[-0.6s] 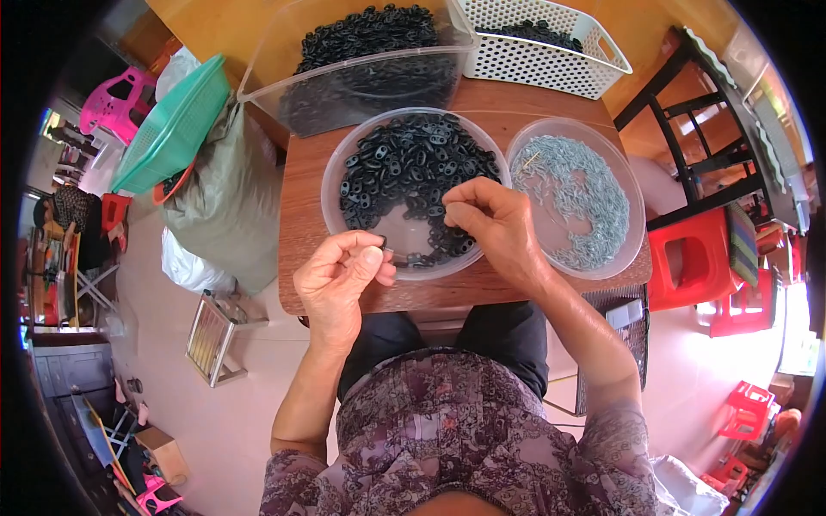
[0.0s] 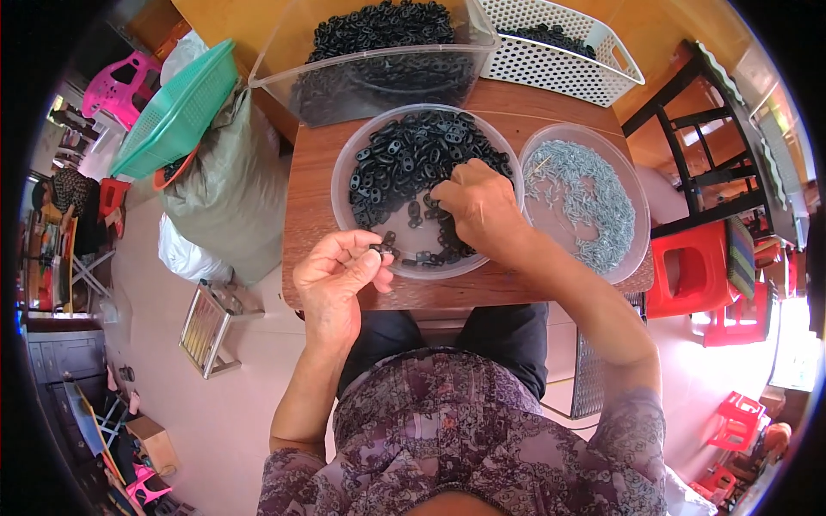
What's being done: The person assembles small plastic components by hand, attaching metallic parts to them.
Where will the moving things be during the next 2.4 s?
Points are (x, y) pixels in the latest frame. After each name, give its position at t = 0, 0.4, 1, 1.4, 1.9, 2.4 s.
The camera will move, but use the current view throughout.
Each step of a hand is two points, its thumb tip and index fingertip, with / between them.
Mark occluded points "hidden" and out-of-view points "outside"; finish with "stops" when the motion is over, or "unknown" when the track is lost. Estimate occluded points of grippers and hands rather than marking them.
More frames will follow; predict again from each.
small black plastic piece: (382, 246) (377, 253) (375, 251) (380, 239) (401, 236) (414, 245)
small black plastic piece: hidden hidden (410, 217) (407, 233) (424, 226) (422, 233)
left hand: (378, 252)/(375, 234) (373, 253)/(373, 240) (370, 252)/(371, 241) (373, 244)/(372, 232) (390, 238)/(389, 223) (408, 249)/(406, 238)
right hand: (453, 210)/(444, 203) (426, 214)/(419, 209) (426, 221)/(418, 209) (419, 239)/(424, 229) (439, 229)/(425, 216) (436, 239)/(424, 225)

